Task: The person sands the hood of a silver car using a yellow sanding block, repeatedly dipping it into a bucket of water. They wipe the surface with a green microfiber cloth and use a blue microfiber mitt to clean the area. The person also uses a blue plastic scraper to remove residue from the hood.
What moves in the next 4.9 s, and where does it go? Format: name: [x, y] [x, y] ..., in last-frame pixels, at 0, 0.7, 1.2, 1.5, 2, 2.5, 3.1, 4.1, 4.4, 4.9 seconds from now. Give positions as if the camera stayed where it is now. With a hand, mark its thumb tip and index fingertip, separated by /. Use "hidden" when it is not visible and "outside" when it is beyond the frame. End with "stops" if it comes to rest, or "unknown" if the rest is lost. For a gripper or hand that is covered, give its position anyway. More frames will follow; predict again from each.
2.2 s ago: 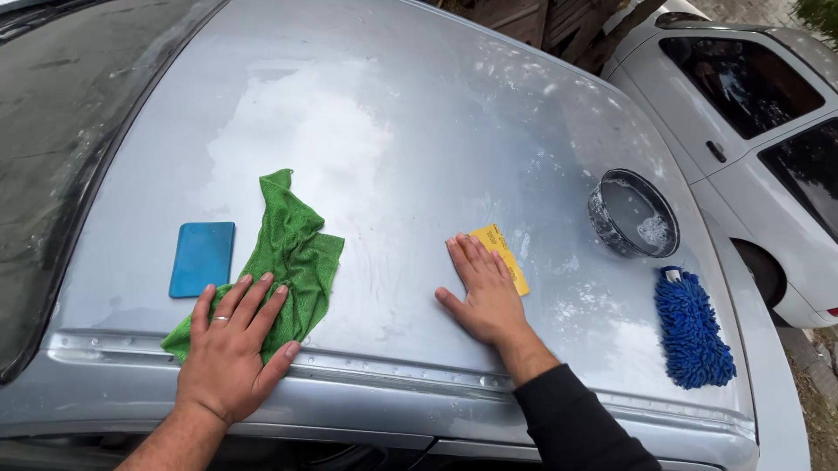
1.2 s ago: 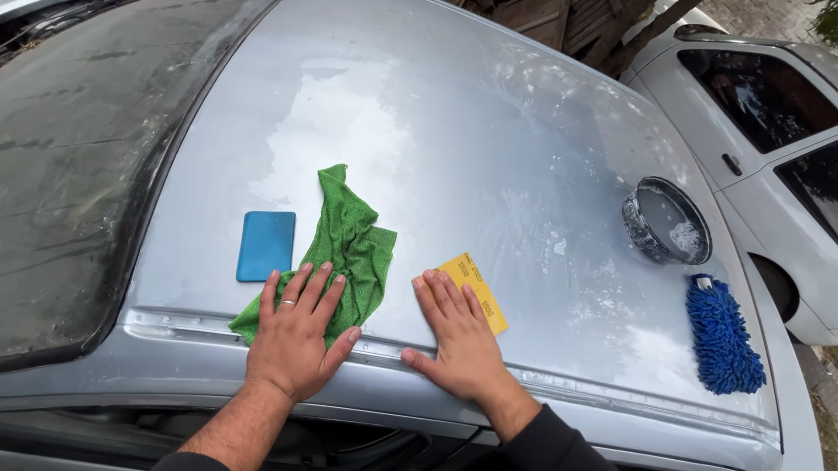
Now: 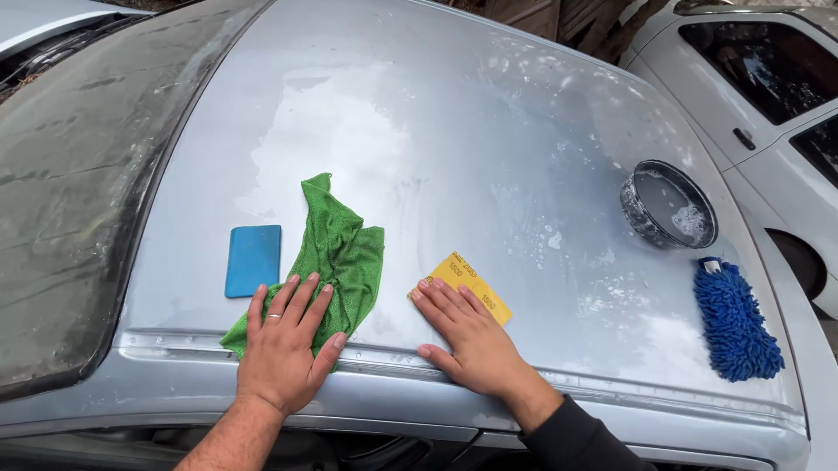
yellow-backed sandpaper sheet: [465, 293] [626, 302] [637, 202] [664, 217] [689, 202] [532, 310] [537, 322] [535, 280] [548, 294] [539, 295]
left hand: [345, 329]/[330, 281] [353, 323]/[344, 276] [344, 330]/[336, 282] [345, 330]/[337, 282] [345, 328]/[334, 282] [341, 331]/[330, 285] [338, 330]/[323, 285] outside outside [333, 352]/[315, 285]
right hand: [416, 350]/[415, 293] [667, 306]/[675, 304] [633, 226]/[632, 222] [672, 212]/[678, 216] [712, 205]/[719, 207] [489, 340]/[507, 285] [487, 340]/[519, 278] [488, 301]/[519, 249] [611, 222]/[580, 231] [494, 321]/[532, 269]

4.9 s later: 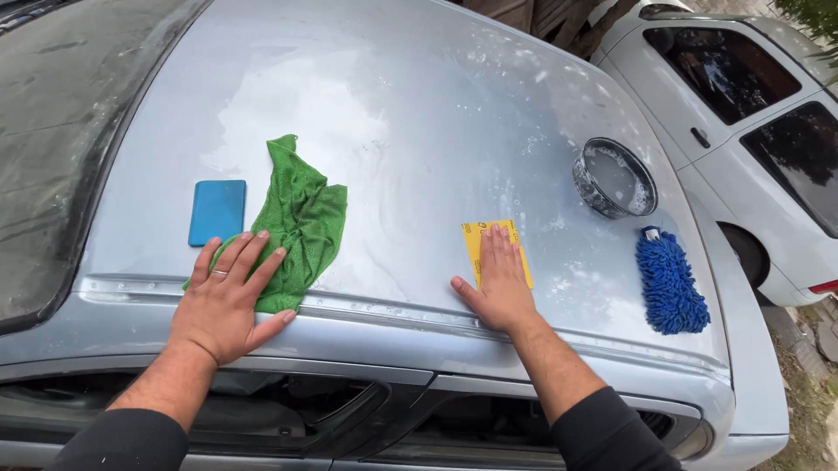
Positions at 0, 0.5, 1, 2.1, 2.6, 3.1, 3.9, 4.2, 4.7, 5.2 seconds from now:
yellow-backed sandpaper sheet: [496, 255] [489, 280] [488, 223] [414, 227] [385, 171] [411, 244] [369, 246] [472, 269] [484, 206] [511, 179]
right hand: [452, 279]/[489, 229] [445, 295]/[472, 235] [444, 243]/[472, 196] [367, 266]/[395, 204] [343, 201]/[379, 154] [376, 296]/[382, 232] [365, 337]/[334, 262] [462, 348]/[435, 279] [450, 243]/[450, 194] [464, 196]/[476, 158]

